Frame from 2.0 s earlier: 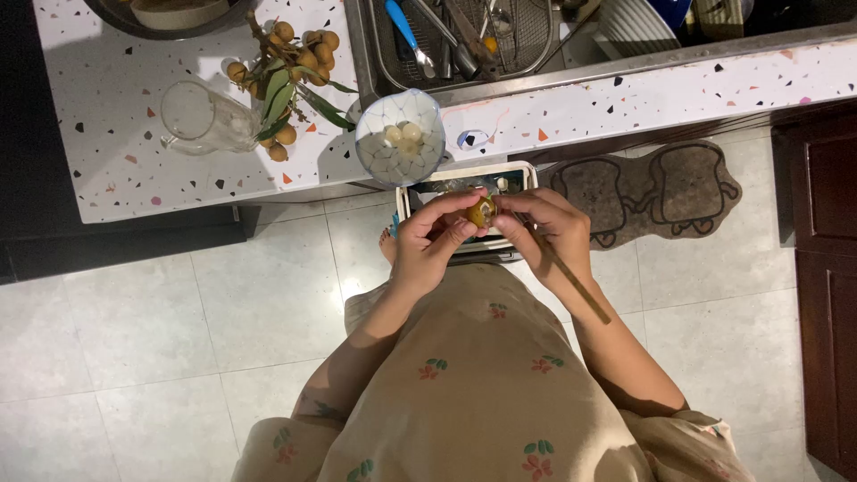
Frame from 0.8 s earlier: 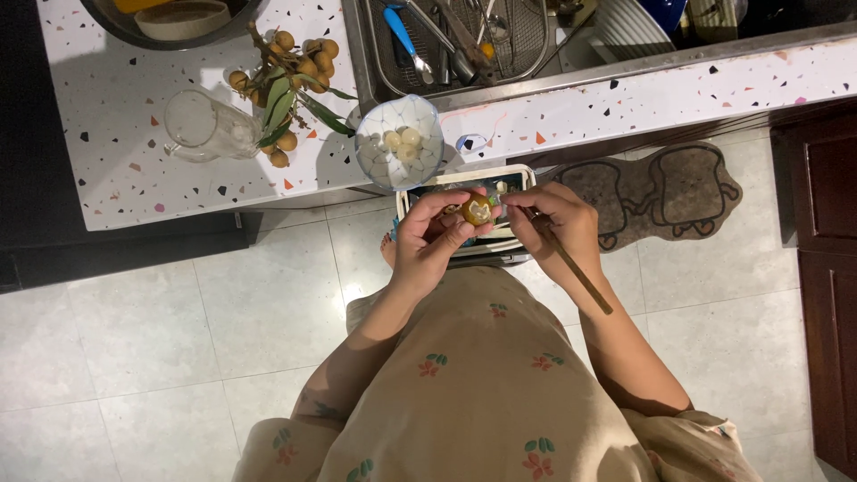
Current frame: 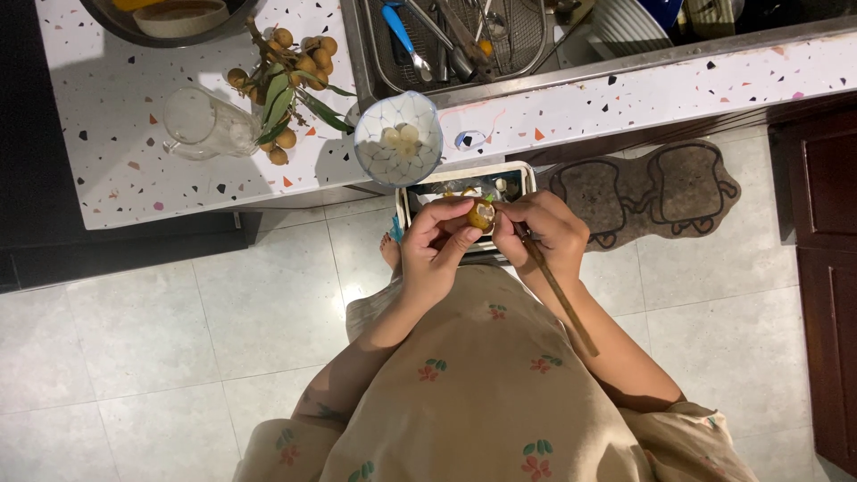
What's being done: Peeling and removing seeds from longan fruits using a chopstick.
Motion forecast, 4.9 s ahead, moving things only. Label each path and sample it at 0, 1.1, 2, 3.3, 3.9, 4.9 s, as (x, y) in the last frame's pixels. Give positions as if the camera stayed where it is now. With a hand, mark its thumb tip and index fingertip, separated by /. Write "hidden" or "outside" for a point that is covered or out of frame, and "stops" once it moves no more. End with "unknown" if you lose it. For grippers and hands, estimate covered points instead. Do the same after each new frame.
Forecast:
metal-tipped wooden chopstick: (557, 292) (575, 275) (570, 261) (566, 271) (559, 293) (569, 280)
left hand: (475, 231)/(470, 208) (468, 228)/(471, 203) (462, 213)/(475, 194) (460, 213)/(470, 185) (484, 230)/(479, 195) (481, 232)/(481, 203)

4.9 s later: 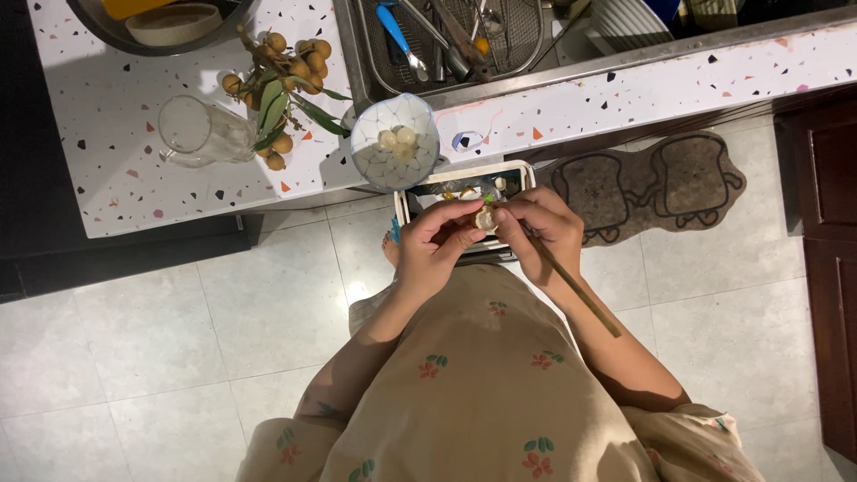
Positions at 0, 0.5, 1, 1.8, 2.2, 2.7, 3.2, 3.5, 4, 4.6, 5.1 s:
longan fruit: (486, 217) (488, 218) (488, 219) (479, 213) (482, 213) (479, 210) (479, 215) (483, 215) (474, 232) (475, 235) (455, 223)
metal-tipped wooden chopstick: (569, 280) (579, 282) (579, 278) (571, 268) (573, 282) (578, 275) (561, 293) (581, 279) (587, 274) (567, 266) (524, 249)
left hand: (479, 231)/(479, 202) (477, 229)/(486, 202) (475, 228)/(485, 201) (480, 231)/(477, 200) (480, 231)/(480, 196) (471, 224)/(471, 194) (479, 231)/(474, 199) (479, 232)/(476, 197) (458, 235)/(485, 215) (464, 239)/(477, 222) (444, 233)/(456, 210)

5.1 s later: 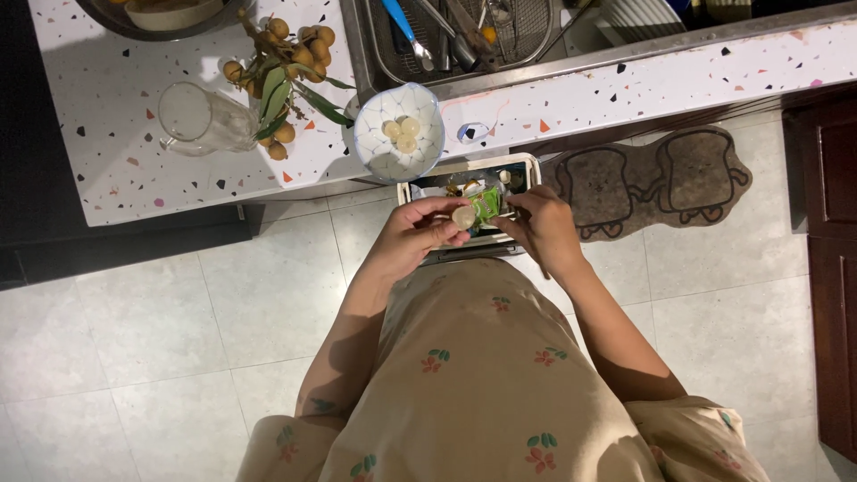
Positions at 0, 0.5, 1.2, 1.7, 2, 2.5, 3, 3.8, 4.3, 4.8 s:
metal-tipped wooden chopstick: (532, 245) (553, 252) (569, 301) (559, 298) (562, 291) (557, 280) (549, 284) (575, 273) (556, 287) (547, 285)
left hand: (452, 226)/(464, 204) (447, 224)/(461, 195) (462, 248)/(471, 209) (461, 245)/(470, 211) (464, 231)/(481, 203) (467, 218)/(476, 184) (476, 228)/(472, 192) (468, 221)/(475, 188) (466, 223)/(477, 193) (477, 225)/(471, 190)
right hand: (496, 221)/(509, 199) (495, 224)/(503, 213) (512, 262)/(525, 262) (505, 263)/(520, 269) (505, 257)/(521, 259) (504, 242)/(521, 249) (497, 245)/(513, 251) (528, 232)/(539, 238) (510, 246)/(522, 252) (505, 246)/(516, 249)

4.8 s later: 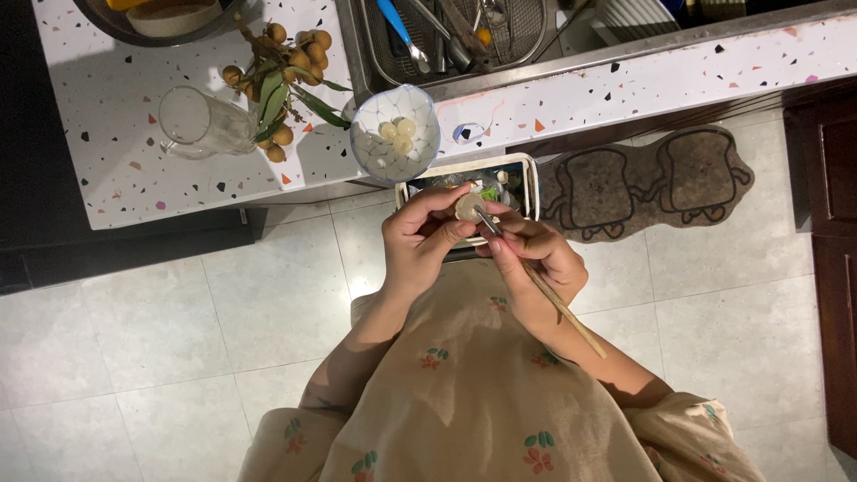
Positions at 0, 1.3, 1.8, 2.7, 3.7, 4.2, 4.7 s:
metal-tipped wooden chopstick: (540, 283) (553, 275) (566, 265) (537, 280) (550, 257) (557, 248) (537, 273)
left hand: (470, 225)/(463, 190) (471, 221)/(465, 195) (466, 230)/(470, 198) (461, 218)/(473, 196) (466, 218)/(468, 187) (457, 212)/(470, 194) (445, 206)/(464, 195)
right hand: (497, 244)/(509, 247) (500, 235)/(511, 240) (507, 232)/(517, 237) (481, 243)/(497, 245) (496, 223)/(503, 225) (502, 223)/(510, 227) (477, 239)/(492, 239)

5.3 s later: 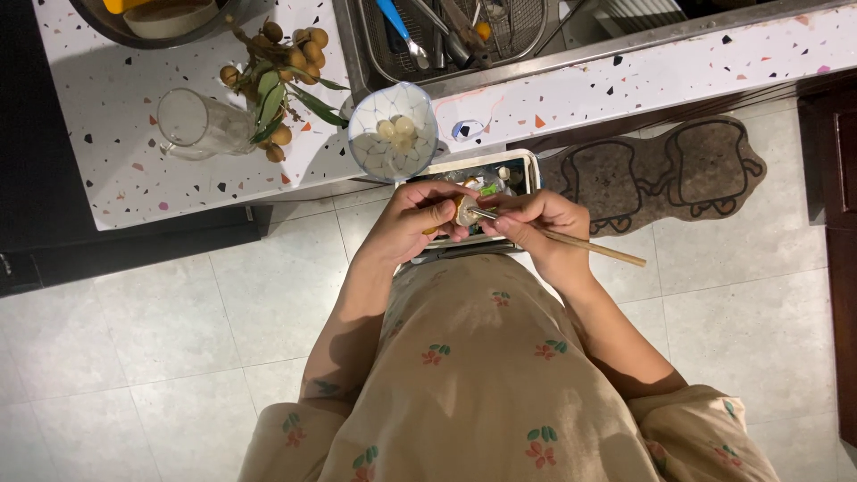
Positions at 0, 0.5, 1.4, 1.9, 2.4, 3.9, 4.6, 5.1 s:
longan fruit: (465, 210) (466, 211) (464, 201) (459, 203) (463, 222) (453, 216) (447, 202) (461, 216)
metal-tipped wooden chopstick: (558, 237) (555, 242) (534, 250) (545, 236) (545, 233) (523, 251) (525, 235) (546, 222)
left hand: (450, 205)/(469, 195) (452, 206)/(466, 195) (459, 206)/(465, 189) (456, 210)/(460, 191) (459, 220)/(464, 215) (449, 208)/(455, 206) (441, 202)/(444, 186) (453, 223)/(455, 204)
right hand: (503, 221)/(513, 227) (497, 229)/(510, 229) (479, 230)/(484, 225) (489, 230)/(498, 230) (486, 242)/(489, 238) (475, 236)/(487, 237) (484, 221)/(488, 222) (474, 211)/(472, 205)

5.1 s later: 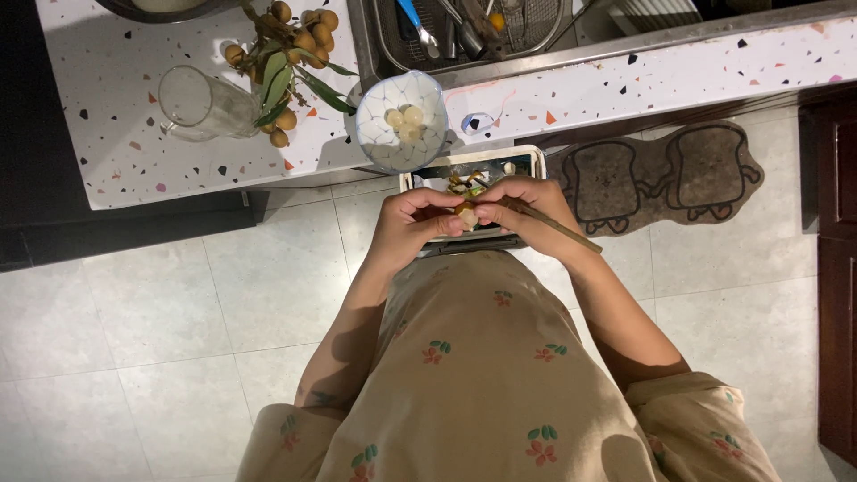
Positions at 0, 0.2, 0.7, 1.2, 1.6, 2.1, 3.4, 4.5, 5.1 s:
longan fruit: (466, 213) (463, 216) (446, 196) (420, 157) (405, 137) (410, 122) (414, 105) (405, 106) (403, 96)
metal-tipped wooden chopstick: (553, 224) (549, 222) (523, 215) (505, 155) (487, 135) (480, 127) (471, 125) (471, 104) (449, 119)
left hand: (457, 220)/(460, 200) (453, 219)/(457, 204) (438, 201)/(441, 188) (412, 167)/(408, 151) (396, 144)/(396, 129) (394, 123)/(398, 112) (397, 120)/(396, 99) (392, 108)/(381, 87) (391, 109)/(392, 93)
right hand: (481, 209)/(478, 203) (477, 209)/(475, 206) (457, 194)/(455, 190) (440, 140)/(440, 138) (418, 130)/(413, 123) (419, 105)/(418, 101) (412, 114)/(417, 95) (411, 93)/(413, 90) (397, 106)/(403, 87)

